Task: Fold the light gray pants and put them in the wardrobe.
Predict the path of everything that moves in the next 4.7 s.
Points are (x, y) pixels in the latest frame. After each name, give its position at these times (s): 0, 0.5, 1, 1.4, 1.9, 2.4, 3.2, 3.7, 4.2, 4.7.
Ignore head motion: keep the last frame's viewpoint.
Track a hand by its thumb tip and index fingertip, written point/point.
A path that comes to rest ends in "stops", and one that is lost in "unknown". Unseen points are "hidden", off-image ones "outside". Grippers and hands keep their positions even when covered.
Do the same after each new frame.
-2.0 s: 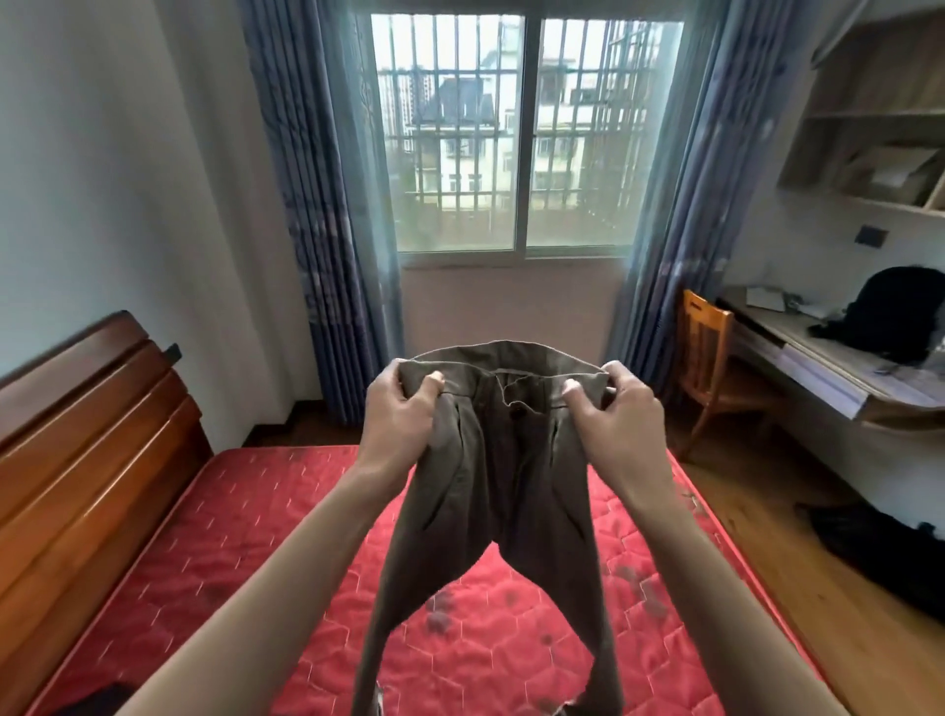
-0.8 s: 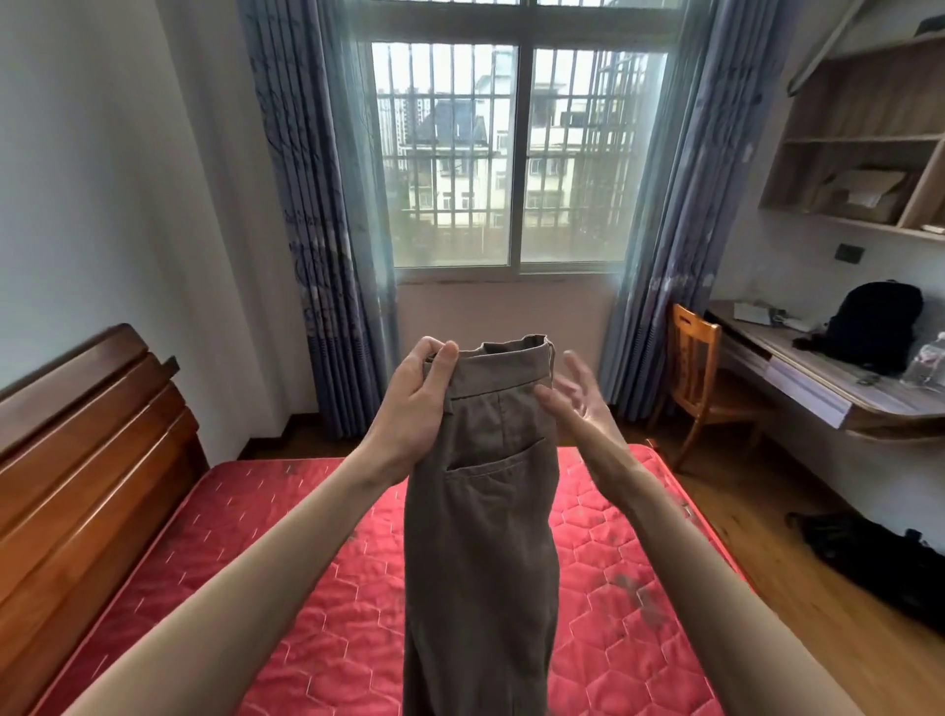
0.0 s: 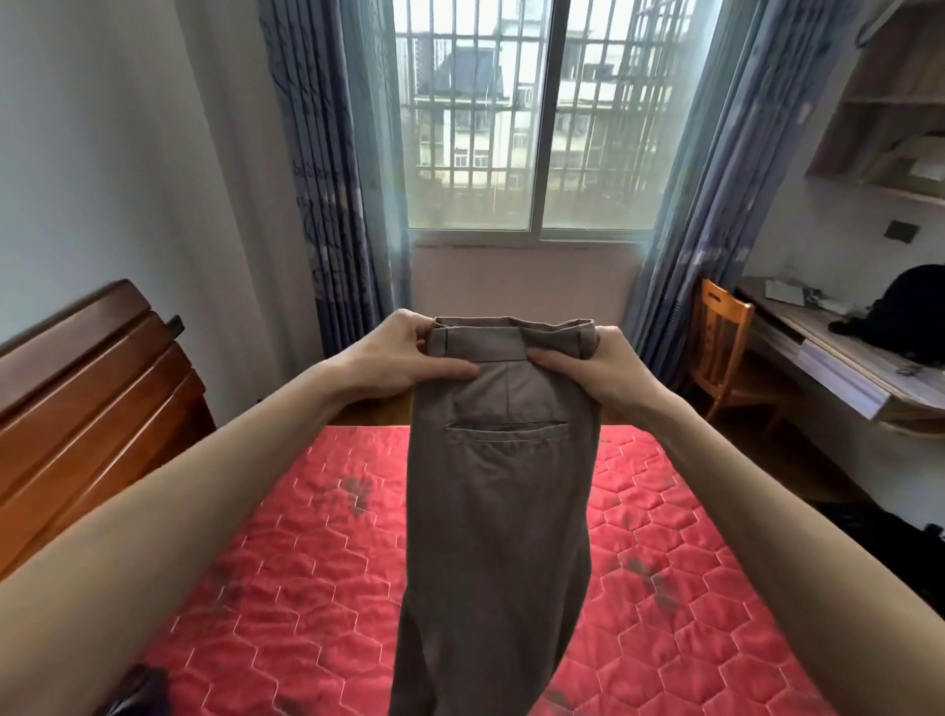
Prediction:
light gray pants: (499, 531) (463, 327) (503, 359) (524, 559) (527, 691) (522, 662) (514, 632) (519, 611) (530, 628) (529, 652)
left hand: (475, 370)/(476, 353) (453, 113)/(438, 131) (464, 298)/(468, 290) (486, 669)/(487, 658) outside outside (500, 623)/(499, 590) (501, 589)/(498, 563) (512, 597)/(504, 566) (493, 617)/(496, 588)
right hand: (534, 356)/(530, 344) (522, 132)/(519, 145) (540, 313)/(526, 289) (566, 667)/(556, 648) outside outside (512, 587)/(535, 575) (528, 533)/(527, 533) (548, 561)/(558, 553) (559, 614)/(568, 597)

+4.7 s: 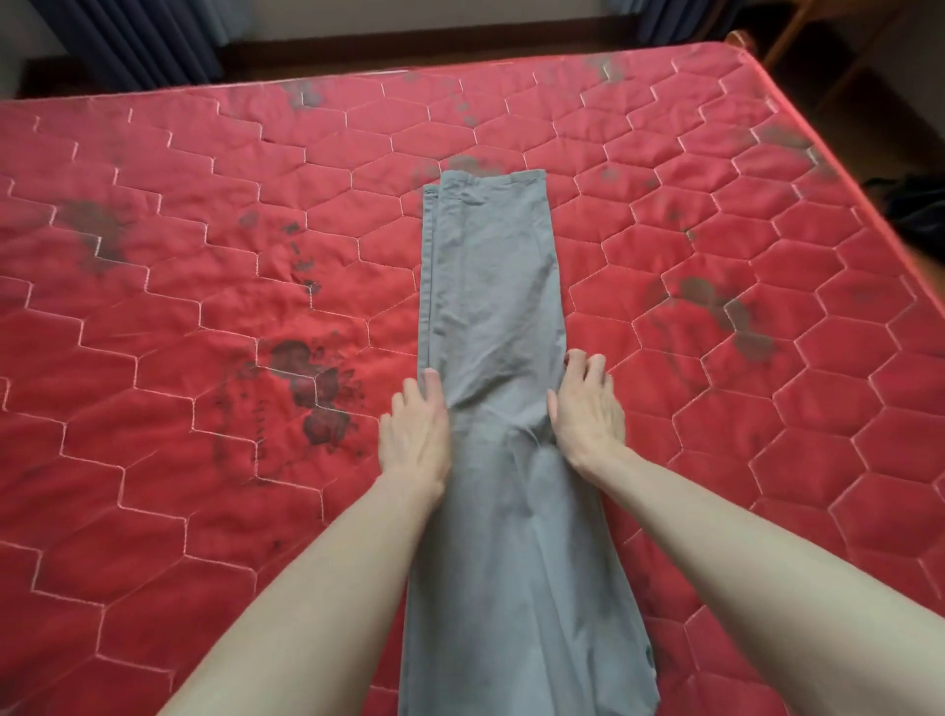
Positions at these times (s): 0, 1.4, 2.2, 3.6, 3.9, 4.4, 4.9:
light gray pants: (502, 472) (516, 592) (524, 615) (523, 598) (523, 608) (521, 592) (518, 588)
left hand: (425, 425)/(424, 371) outside outside outside outside outside outside
right hand: (557, 396)/(574, 364) outside outside outside outside outside outside

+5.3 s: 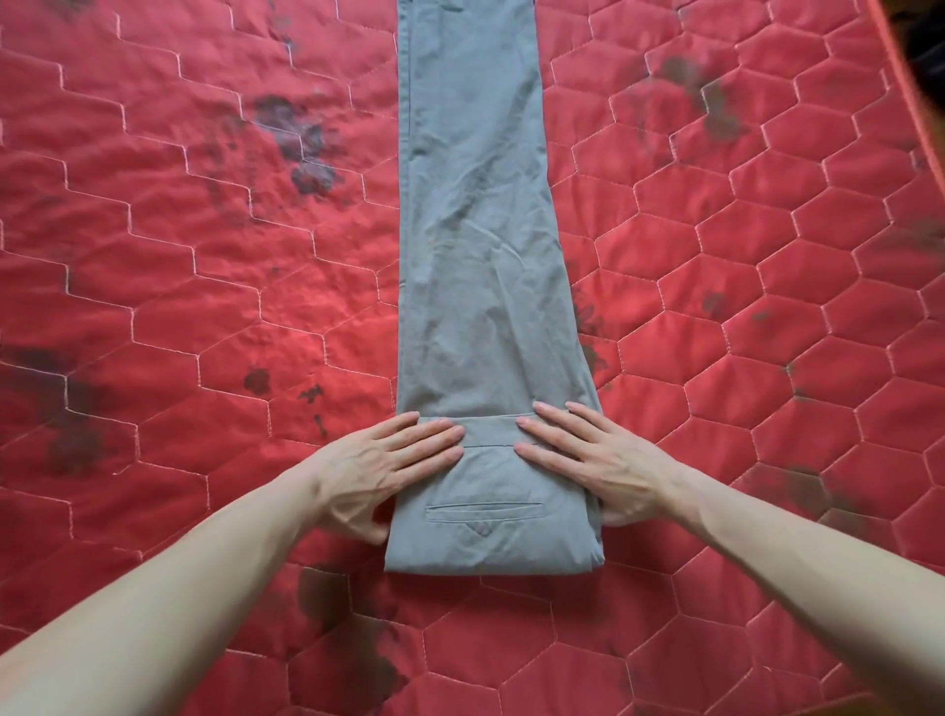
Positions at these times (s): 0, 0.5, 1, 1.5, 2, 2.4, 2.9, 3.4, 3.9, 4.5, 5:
light gray pants: (484, 303) (487, 315) (490, 325) (494, 315) (492, 317) (488, 314) (490, 315) (489, 312) (497, 336) (496, 326) (492, 322)
left hand: (400, 525)/(458, 441) (405, 548)/(457, 463) (395, 444)/(432, 466) (440, 452)/(433, 433) (433, 467)/(413, 460) (468, 449)/(464, 389) (381, 437)/(436, 402) (435, 470)/(447, 387) (416, 425)/(426, 431) (408, 369)/(410, 381) (373, 399)/(426, 359)
right hand: (577, 499)/(524, 438) (603, 473)/(534, 464) (607, 486)/(581, 461) (612, 435)/(595, 437) (581, 406)/(586, 390) (507, 436)/(516, 383) (629, 453)/(596, 396) (577, 418)/(547, 379) (577, 426)/(602, 451) (598, 341)/(594, 331) (599, 418)/(573, 354)

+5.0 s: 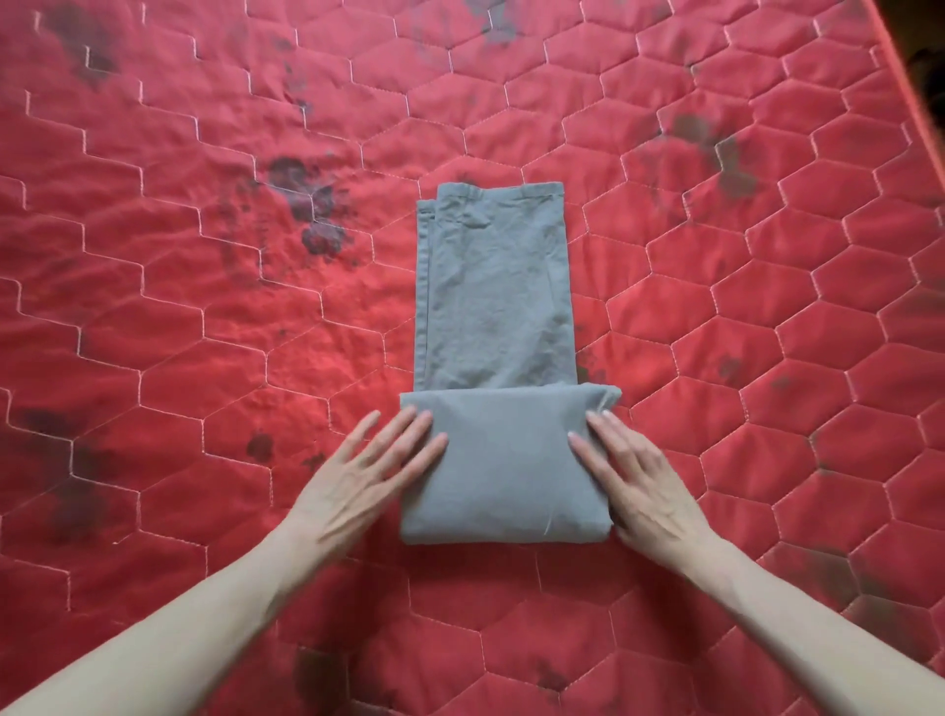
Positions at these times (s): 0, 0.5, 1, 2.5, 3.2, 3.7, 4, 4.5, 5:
light gray pants: (499, 391) (503, 387) (498, 378) (503, 378) (495, 343) (496, 324) (495, 327) (478, 309) (308, 213)
left hand: (376, 472)/(431, 430) (422, 485)/(447, 415) (401, 403)/(429, 408) (417, 439)/(441, 367) (376, 306)/(392, 308) (459, 318)/(412, 326) (459, 327)/(418, 326) (442, 317)/(415, 300) (123, 232)/(104, 183)
right hand: (611, 491)/(582, 427) (579, 464)/(565, 410) (569, 421)/(593, 387) (604, 387)/(553, 346) (558, 350)/(575, 379) (569, 325)/(606, 287) (574, 323)/(582, 310) (536, 298)/(565, 281) (543, 178)/(647, 56)

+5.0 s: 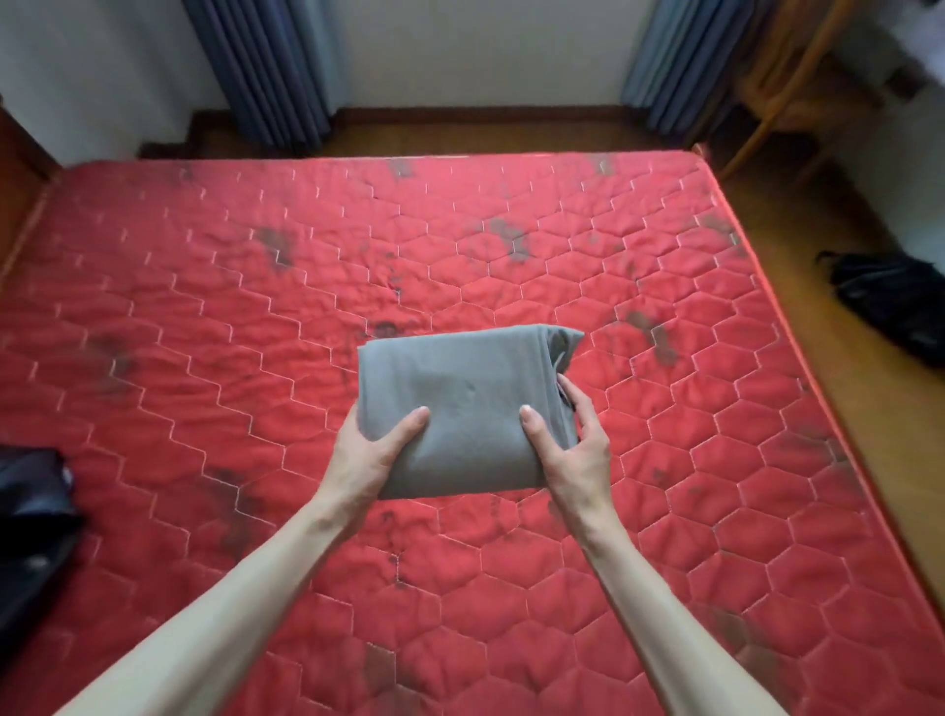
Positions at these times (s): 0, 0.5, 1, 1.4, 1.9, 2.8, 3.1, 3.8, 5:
light gray pants: (465, 412) (338, 433) outside hidden hidden hidden hidden hidden hidden
left hand: (426, 416)/(407, 396) (189, 460)/(146, 401) unknown
right hand: (523, 412)/(552, 377) (432, 392)/(503, 309) unknown

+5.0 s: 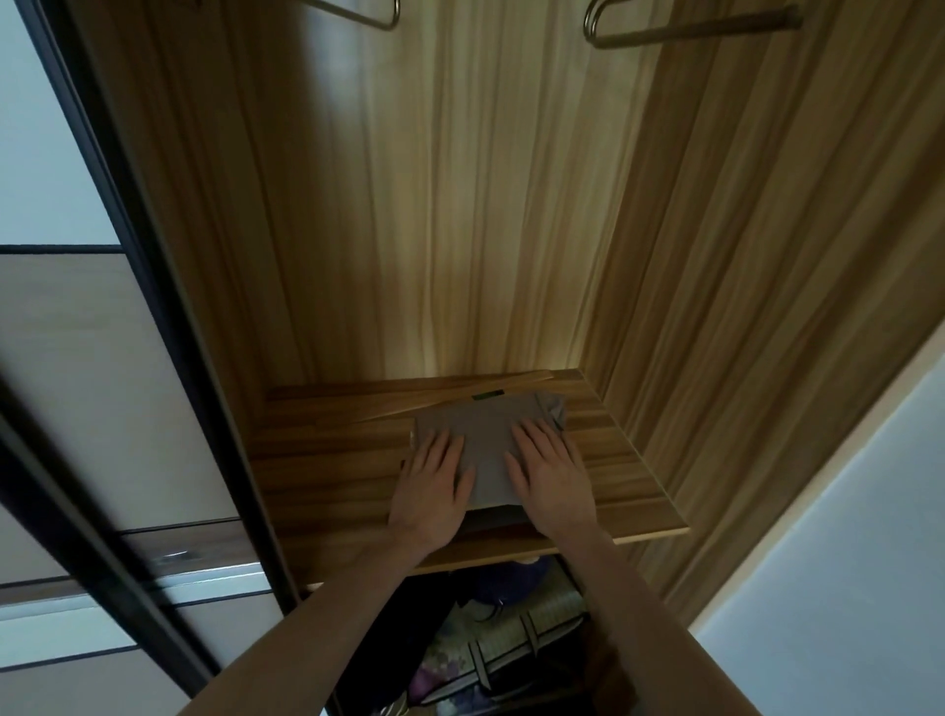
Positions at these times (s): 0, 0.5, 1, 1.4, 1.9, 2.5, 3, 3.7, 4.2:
light gray pants: (489, 447) (476, 459) (352, 518) (352, 518) (352, 518) (352, 518) (352, 518) hidden hidden
sliding wardrobe door with white latch: (41, 613) (41, 613) (41, 613) outside outside outside outside (162, 426) (216, 443)
left hand: (469, 460)/(456, 430) (432, 482)/(422, 442) (146, 482)/(99, 428) (30, 472)/outside (121, 502)/(66, 402) (176, 540)/(148, 446) outside (76, 495)/(28, 413) (50, 551)/(16, 454)
right hand: (511, 455)/(519, 430) (489, 449)/(501, 418) (210, 440)/(240, 370) (30, 485)/(62, 401) (45, 477)/(82, 393) (63, 478)/(136, 393) (64, 482)/(93, 402) (282, 460)/(337, 396) (213, 555)/(283, 474)

